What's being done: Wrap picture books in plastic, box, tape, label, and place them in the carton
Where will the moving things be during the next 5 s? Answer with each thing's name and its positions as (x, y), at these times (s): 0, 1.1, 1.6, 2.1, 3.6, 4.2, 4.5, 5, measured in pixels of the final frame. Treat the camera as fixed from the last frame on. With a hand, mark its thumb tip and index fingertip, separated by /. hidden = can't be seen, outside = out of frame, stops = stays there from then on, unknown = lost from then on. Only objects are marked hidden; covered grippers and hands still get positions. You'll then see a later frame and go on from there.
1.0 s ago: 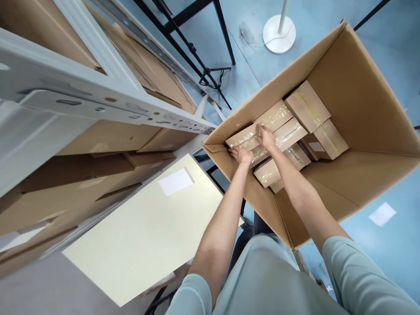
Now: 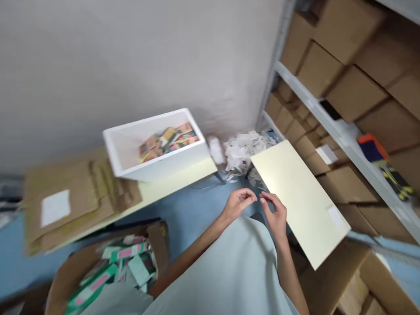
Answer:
green and yellow picture book: hidden (180, 147) (184, 135) (225, 172) (305, 182) (310, 178) (314, 180) (308, 179)
left hand: (258, 197)/(256, 201) (106, 165)/(116, 170) (63, 148)/(76, 155) (163, 143)/(167, 150) (317, 163)/(320, 164) (327, 161)/(327, 161) (335, 166)/(334, 166) (340, 166)/(330, 158)
right hand: (262, 200)/(259, 196) (158, 135)/(163, 138) (128, 116)/(146, 126) (202, 141)/(211, 161) (320, 163)/(316, 163) (330, 161)/(327, 161) (335, 165)/(332, 166) (347, 179)/(346, 180)

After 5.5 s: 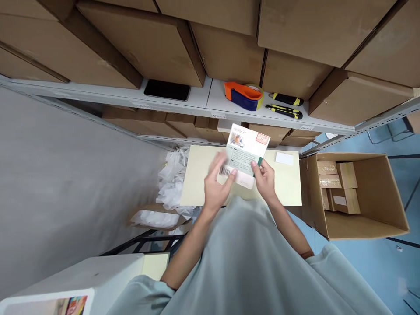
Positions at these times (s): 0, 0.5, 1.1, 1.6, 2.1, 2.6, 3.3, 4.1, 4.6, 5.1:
green and yellow picture book: (244, 156) (233, 159) (229, 159) (216, 123) (224, 132) (221, 102) (185, 158) (178, 143) (204, 176) (203, 162)
left hand: (238, 172)/(232, 156) (223, 169)/(226, 164) (215, 165)/(224, 157) (214, 153)/(218, 142) (196, 148)/(214, 134) (223, 168)/(225, 136) (113, 135)/(142, 138) (125, 140)/(161, 140) (194, 180)/(200, 173) (195, 169)/(195, 165)
right hand: (251, 163)/(244, 160) (246, 165)/(248, 155) (240, 162)/(236, 161) (212, 155)/(224, 132) (235, 134)/(233, 126) (213, 144)/(217, 117) (214, 158)/(229, 148) (196, 141)/(217, 153) (208, 181)/(217, 176) (207, 166)/(210, 165)

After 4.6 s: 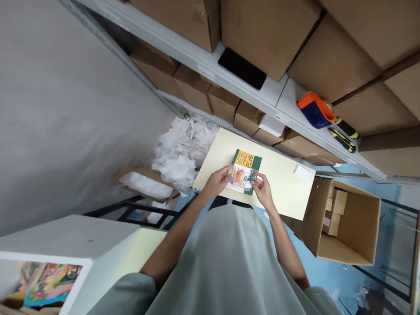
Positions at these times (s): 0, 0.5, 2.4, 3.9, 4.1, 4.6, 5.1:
green and yellow picture book: (243, 171) (230, 151) stops
translucent plastic wrapping sheet: hidden hidden (167, 172) (233, 172) (253, 173) (261, 179) (266, 178)
left hand: (236, 173)/(236, 166) (221, 155)/(220, 150) (166, 187)/(169, 189) (229, 174)/(230, 182) (249, 176)/(245, 184) (245, 179)/(241, 173) (270, 170)/(267, 161)
right hand: (250, 180)/(253, 176) (235, 157)/(237, 156) (172, 176)/(178, 178) (235, 179)/(236, 179) (259, 181)/(259, 183) (278, 182)/(278, 183) (274, 186)/(271, 189)

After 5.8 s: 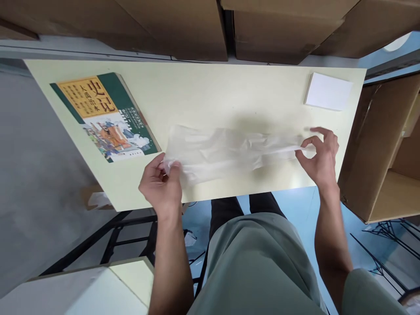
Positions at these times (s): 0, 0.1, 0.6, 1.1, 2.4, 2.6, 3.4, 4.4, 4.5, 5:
green and yellow picture book: (108, 118) (108, 118) (108, 118) (108, 118) (108, 118) (108, 118) (123, 137) (284, 140) (283, 139) (289, 142)
translucent plastic wrapping sheet: (235, 153) (241, 155) (247, 150) (248, 146) (246, 149) (251, 144) (251, 144) (251, 144) (251, 144) (245, 148)
left hand: (179, 164)/(164, 153) (183, 169)/(163, 150) (169, 135)/(170, 144) (174, 143)/(176, 152) (208, 145)/(195, 121) (140, 160)/(107, 132) (106, 171)/(125, 161) (271, 150)/(264, 148) (271, 149)/(266, 147) (266, 149)/(264, 153)
right hand: (297, 148)/(300, 146) (296, 147)/(301, 136) (321, 137)/(317, 142) (316, 136)/(312, 139) (292, 137)/(303, 115) (225, 145)/(219, 112) (186, 154)/(191, 143) (307, 147)/(304, 148) (306, 144)/(302, 147) (314, 154)/(310, 152)

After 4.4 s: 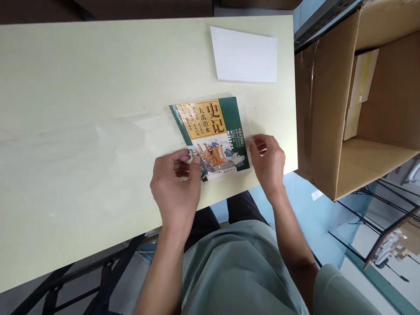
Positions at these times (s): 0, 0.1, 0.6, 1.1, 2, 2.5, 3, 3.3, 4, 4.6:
green and yellow picture book: (211, 138) (211, 137) (209, 142) (76, 187) (146, 165) outside (3, 210) outside outside outside
translucent plastic wrapping sheet: (121, 171) (121, 171) (96, 179) (34, 184) (114, 175) outside outside outside outside outside
left hand: (197, 157)/(190, 154) (197, 155)/(192, 153) (189, 157)/(190, 162) (84, 203)/(90, 201) (110, 186)/(130, 184) (56, 214)/(59, 196) outside outside outside outside
right hand: (251, 140)/(250, 141) (250, 136)/(249, 140) (248, 153)/(243, 150) (68, 242)/(67, 220) (183, 160)/(187, 157) outside (64, 210)/(90, 181) outside outside outside

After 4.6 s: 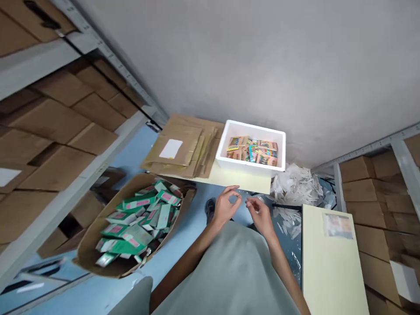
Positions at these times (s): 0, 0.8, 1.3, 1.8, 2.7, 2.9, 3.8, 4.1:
flattened cardboard box with white label: (174, 147) (174, 147) (167, 150) (161, 149) (151, 145) (145, 135) (160, 151) (164, 151)
left hand: (238, 197)/(240, 199) (139, 181)/(139, 180) (153, 168)/(155, 168) unknown

